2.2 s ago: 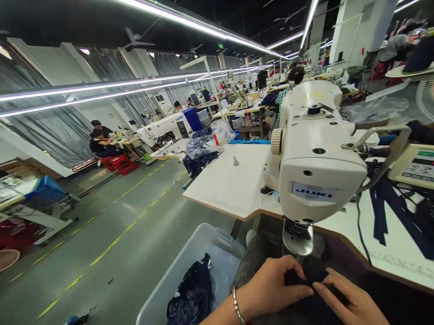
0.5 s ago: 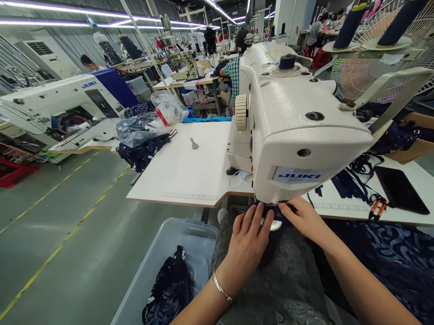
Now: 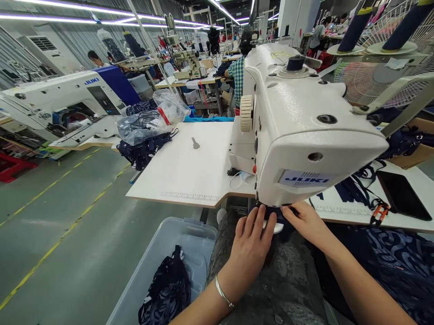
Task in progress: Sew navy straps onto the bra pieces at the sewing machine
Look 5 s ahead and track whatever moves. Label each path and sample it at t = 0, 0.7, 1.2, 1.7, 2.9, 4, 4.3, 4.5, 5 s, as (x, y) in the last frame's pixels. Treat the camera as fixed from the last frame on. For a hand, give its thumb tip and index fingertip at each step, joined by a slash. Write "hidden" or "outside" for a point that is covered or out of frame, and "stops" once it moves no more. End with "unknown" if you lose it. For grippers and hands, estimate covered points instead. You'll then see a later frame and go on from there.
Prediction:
navy patterned bra piece: (278, 219) (276, 218) (279, 220) (276, 239) (280, 240) (276, 234) (278, 238) (277, 244) (276, 231)
navy strap with slider: hidden hidden hidden hidden hidden (308, 193) (307, 191) (310, 197) (309, 204)
left hand: (266, 233)/(275, 215) (265, 232)/(270, 215) (264, 233)/(273, 216) (247, 229)/(252, 227) (263, 233)/(271, 215) (248, 229)/(270, 214) (253, 228)/(273, 215) (257, 234)/(269, 229) (284, 247)/(277, 222)
right hand: (281, 205)/(283, 215) (279, 205)/(280, 216) (284, 207)/(282, 211) (299, 231)/(296, 231) (281, 204)/(282, 202) (305, 202)/(309, 206) (305, 205)/(308, 206) (305, 204)/(308, 212) (304, 204)/(296, 201)

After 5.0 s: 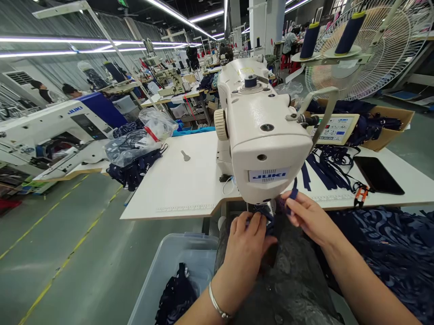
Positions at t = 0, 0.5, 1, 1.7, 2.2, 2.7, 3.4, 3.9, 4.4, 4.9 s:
navy patterned bra piece: (267, 227) (271, 237) (271, 228) (269, 220) (271, 216) (271, 213) (273, 214) (273, 221) (272, 218) (271, 215)
navy strap with slider: (292, 197) (279, 201) (275, 204) (271, 206) hidden hidden hidden hidden hidden hidden
left hand: (276, 241)/(266, 219) (264, 235)/(272, 223) (267, 239)/(275, 225) (267, 235)/(275, 221) (272, 232)/(271, 213) (272, 229)/(271, 210) (272, 229)/(271, 210) (275, 225)/(266, 209) (275, 227)/(270, 211) (274, 226)/(270, 210)
right hand: (287, 198)/(282, 197) (269, 206)/(270, 207) (268, 202)/(268, 202) (268, 203)/(268, 205) (265, 195)/(259, 189) (261, 191)/(257, 189) (261, 190)/(257, 189) (258, 188)/(253, 181) (260, 191)/(254, 177) (261, 188)/(255, 175)

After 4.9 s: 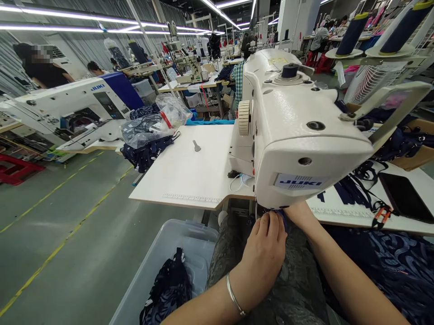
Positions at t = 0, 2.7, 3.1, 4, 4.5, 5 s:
navy patterned bra piece: (281, 221) (267, 263) (266, 273) hidden hidden (270, 281)
left hand: (283, 233)/(280, 215) (262, 246)/(265, 243) (259, 248)/(262, 248) unknown
right hand: (273, 191)/(268, 176) (274, 244)/(268, 236) (268, 254)/(262, 255) unknown

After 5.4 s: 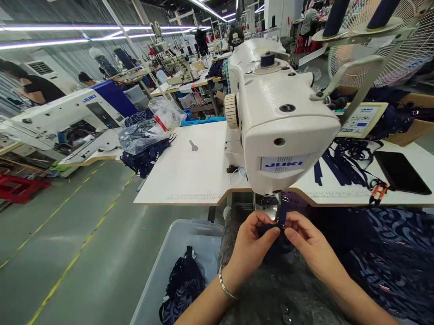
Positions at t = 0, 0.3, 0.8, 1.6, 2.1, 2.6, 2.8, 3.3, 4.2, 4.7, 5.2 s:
navy patterned bra piece: (277, 242) (281, 244) (282, 247) (274, 236) (281, 228) (284, 226) (284, 226) (278, 234) (283, 245) (284, 246) (279, 239)
navy strap with slider: (283, 212) (293, 219) (300, 224) (278, 207) (279, 199) (278, 199) (278, 199) (282, 209) (300, 227) (304, 231) (290, 211)
left hand: (279, 228)/(273, 227) (277, 231)/(275, 231) (274, 233)/(277, 235) (268, 223)/(261, 216) (271, 233)/(278, 219) (268, 230)/(277, 220) (268, 232)/(277, 219) (275, 222)/(275, 214) (277, 228)/(279, 226) (277, 233)/(280, 229) (275, 225)/(273, 222)
right hand: (284, 227)/(277, 222) (285, 226)/(282, 225) (283, 230)/(288, 233) (274, 214)/(273, 215) (272, 204)/(276, 202) (278, 196)/(281, 202) (277, 198)/(282, 205) (279, 217)/(279, 224) (286, 229)/(286, 235) (285, 232)/(286, 237) (279, 218)/(277, 217)

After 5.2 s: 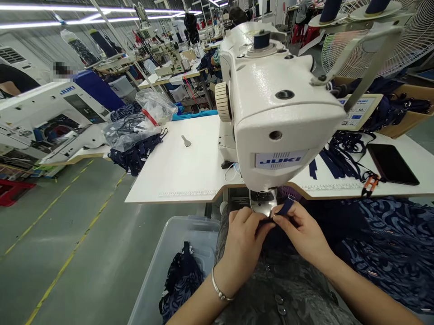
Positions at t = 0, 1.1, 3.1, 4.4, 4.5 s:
navy patterned bra piece: (275, 237) (274, 208) (274, 245) (282, 247) (281, 246)
navy strap with slider: (285, 208) hidden (278, 212) (292, 222) (284, 216)
left hand: (270, 222)/(268, 220) (271, 217)/(269, 203) (277, 235)/(277, 232) (275, 232)/(279, 232) (277, 232)/(279, 235)
right hand: (274, 215)/(273, 213) (269, 181)/(265, 181) (274, 221)/(275, 228) (282, 231)/(281, 234) (278, 226)/(277, 229)

